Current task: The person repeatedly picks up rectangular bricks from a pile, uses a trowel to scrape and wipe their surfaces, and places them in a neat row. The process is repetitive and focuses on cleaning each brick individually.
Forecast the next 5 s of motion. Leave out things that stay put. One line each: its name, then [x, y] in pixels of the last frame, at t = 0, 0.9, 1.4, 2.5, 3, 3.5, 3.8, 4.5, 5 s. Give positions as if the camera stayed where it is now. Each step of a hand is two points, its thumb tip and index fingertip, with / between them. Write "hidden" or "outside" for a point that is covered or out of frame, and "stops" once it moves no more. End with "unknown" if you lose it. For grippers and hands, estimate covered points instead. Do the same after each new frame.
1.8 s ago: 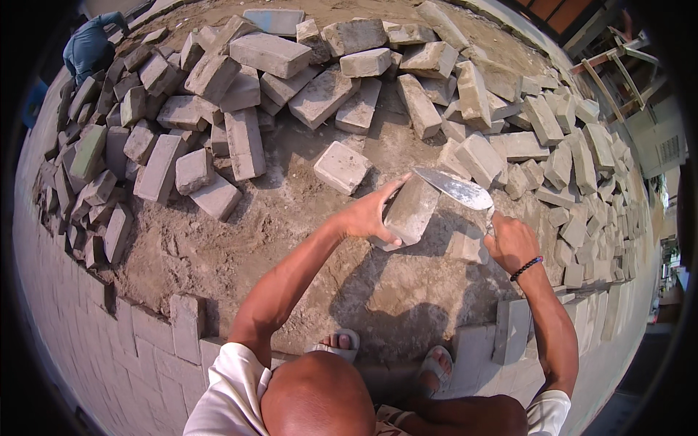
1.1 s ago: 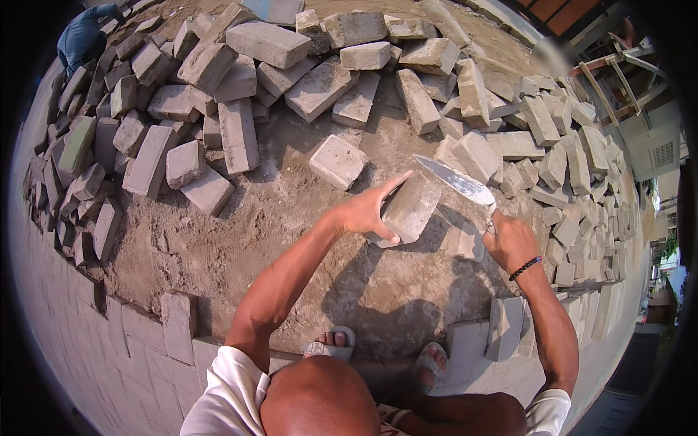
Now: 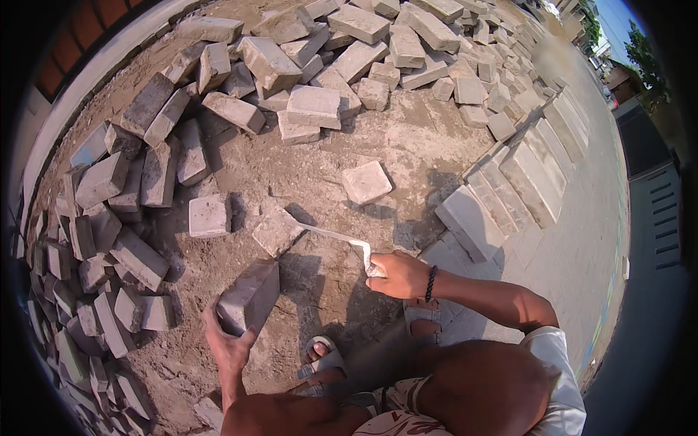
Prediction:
metal trowel with wooden handle: [336, 235] [266, 311] [268, 310] [274, 315] [281, 279] [286, 298] [304, 296] [300, 308] [321, 255]
gray paving brick with dark stains: [250, 298] [256, 310] [258, 317] [260, 322] [264, 334] [263, 337] [283, 335] [266, 312] [273, 313]
left hand: [254, 327]/[219, 296] [269, 342]/[233, 327] [272, 355]/[236, 342] [274, 361]/[240, 350] [269, 371]/[242, 359] [252, 346]/[250, 338] [290, 365]/[266, 334] [282, 346]/[256, 314] [284, 346]/[260, 315]
right hand: [370, 282]/[380, 273] [319, 324]/[322, 312] [318, 320]/[320, 309] [324, 331]/[327, 318] [319, 319]/[329, 312] [322, 324]/[334, 320] [338, 326]/[346, 324] [344, 324]/[351, 312] [356, 289]/[359, 277]

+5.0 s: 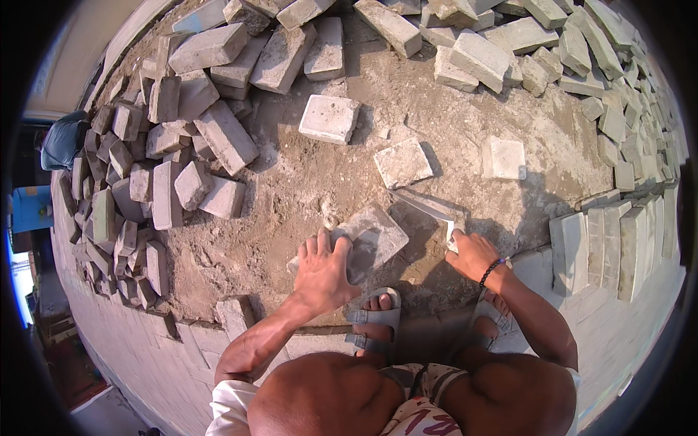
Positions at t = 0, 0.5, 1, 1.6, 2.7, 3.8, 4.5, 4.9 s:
metal trowel with wooden handle: [430, 207] [498, 162] [422, 172] [500, 167] [475, 165] [556, 342] [538, 335] [548, 309]
gray paving brick with dark stains: [358, 246] [418, 140] [414, 143] [420, 147] [416, 189] [591, 261] [584, 254] [584, 254]
left hand: [353, 285]/[344, 244] [413, 173]/[407, 135] [344, 171]/[336, 166] [411, 147]/[390, 143] [403, 228]/[373, 170] [599, 246]/[597, 209] [572, 199]/[549, 191] [580, 223]/[556, 206]
right hand: [450, 258]/[456, 246] [487, 233]/[494, 224] [461, 212]/[467, 199] [494, 226]/[499, 223] [476, 240]/[479, 235] [518, 366]/[517, 367] [502, 362]/[504, 362] [529, 342]/[532, 342]

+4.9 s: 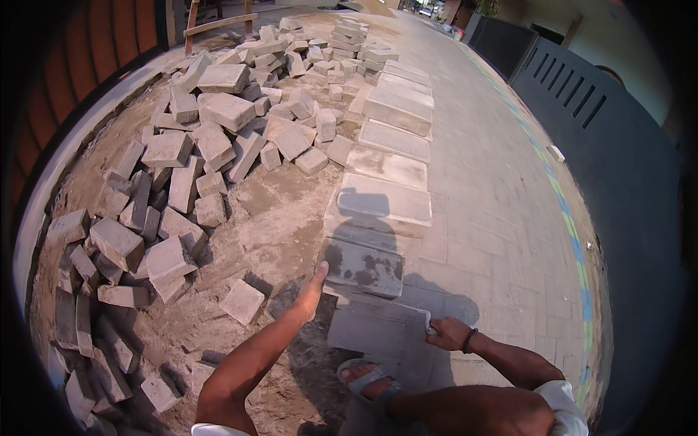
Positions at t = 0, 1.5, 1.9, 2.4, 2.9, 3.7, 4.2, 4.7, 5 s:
metal trowel with wooden handle: [406, 307] [345, 357] [354, 352] [337, 356] [337, 355] [335, 347] [339, 342] [242, 370] [239, 384]
gray rectangular paving brick: [84, 324] [84, 324] [84, 324] [84, 324] [99, 320] [127, 346] [156, 397] [199, 405] [207, 417]
left hand: [326, 262]/[314, 264] [102, 349]/[79, 335] [96, 332]/[83, 320] [91, 332]/[86, 326] [102, 336]/[97, 328] [124, 341]/[111, 341] [167, 392]/[134, 370] [232, 413]/[190, 404] [245, 422]/[205, 422]
right hand: [425, 339]/[432, 330] [369, 380]/[362, 363] [372, 380]/[362, 364] [361, 384]/[351, 369] [365, 385]/[349, 371] [368, 380]/[366, 366] [375, 376]/[376, 363] [297, 406]/[296, 392] [283, 412]/[284, 400]

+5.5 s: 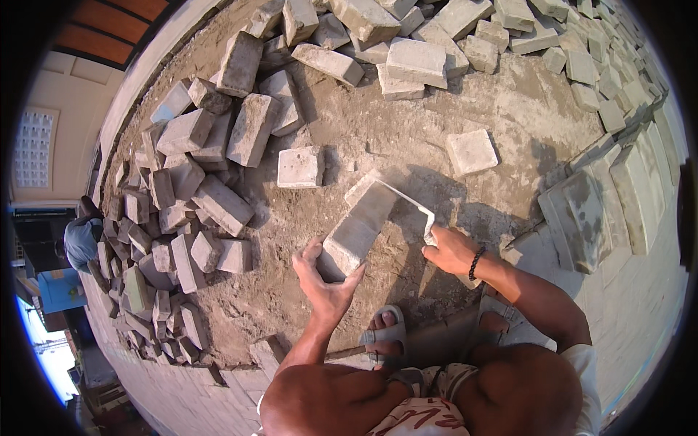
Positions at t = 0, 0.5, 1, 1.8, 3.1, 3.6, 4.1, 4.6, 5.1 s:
metal trowel with wooden handle: [408, 199] [396, 206] [400, 194] [401, 194] [395, 226] [408, 185] [394, 193] [360, 203] [378, 193]
gray rectangular paving brick: [358, 229] [353, 232] [344, 233] [339, 228] [367, 252] [356, 203] [344, 213] [347, 213] [352, 207]
left hand: [362, 267]/[317, 245] [356, 264]/[311, 243] [344, 264]/[298, 250] [331, 247]/[298, 231] [369, 246]/[358, 243] [343, 239]/[326, 201] [347, 229]/[316, 210] [340, 233]/[316, 209] [348, 234]/[323, 215]
right hand: [425, 249]/[432, 241] [421, 256]/[430, 245] [427, 239]/[436, 230] [406, 267]/[415, 253] [405, 274]/[414, 266] [421, 249]/[428, 237] [421, 241]/[430, 231] [396, 260]/[404, 249] [408, 245]/[416, 234]

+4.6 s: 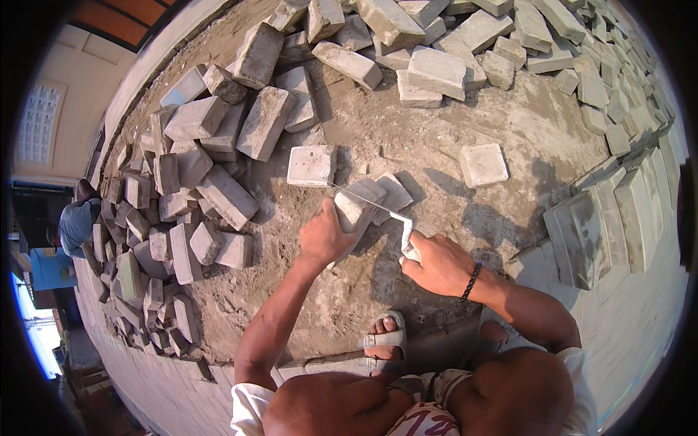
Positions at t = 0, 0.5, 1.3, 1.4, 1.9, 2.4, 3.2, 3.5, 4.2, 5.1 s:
metal trowel with wooden handle: [376, 205] [394, 197] [448, 195] [458, 183] [395, 189] [384, 200] [388, 193] [358, 226] [377, 193] [365, 219]
gray rectangular paving brick: [356, 215] [361, 210] [346, 208] [351, 191] [356, 202] [351, 211] [349, 213] [352, 211] [345, 220] [342, 240]
left hand: [350, 234]/[327, 208] [358, 236]/[334, 214] [351, 211]/[325, 174] [352, 205]/[314, 161] [351, 234]/[312, 201] [345, 250]/[305, 220] [341, 258]/[308, 224] [342, 258]/[312, 211] [344, 256]/[308, 228] [333, 277]/[308, 258]
right hand: [409, 265]/[416, 255] [420, 251]/[428, 240] [453, 256]/[463, 259] [457, 248]/[466, 251] [427, 270]/[434, 253] [416, 259]/[426, 247] [430, 253]/[440, 241] [423, 272]/[430, 259] [422, 250]/[432, 239] [402, 266]/[410, 256]

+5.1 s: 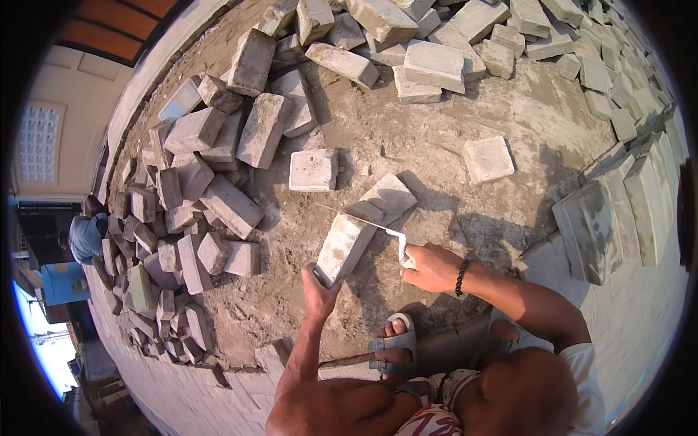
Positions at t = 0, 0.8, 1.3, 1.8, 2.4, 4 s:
metal trowel with wooden handle: [368, 222] [385, 214] [375, 212] [395, 213] [388, 262] [619, 333]
gray rectangular paving brick: [347, 243] [349, 243] [347, 247] [351, 242] [367, 251] [600, 226]
left hand: [340, 281]/[314, 264] [343, 280]/[316, 263] [341, 283]/[315, 268] [312, 262]/[342, 261] [329, 275]/[328, 258] [571, 187]/[566, 153]
right hand: [407, 269]/[416, 257] [417, 262]/[423, 252] [407, 270]/[415, 258] [418, 260]/[427, 254] [437, 292]/[443, 278] [579, 349]/[577, 351]

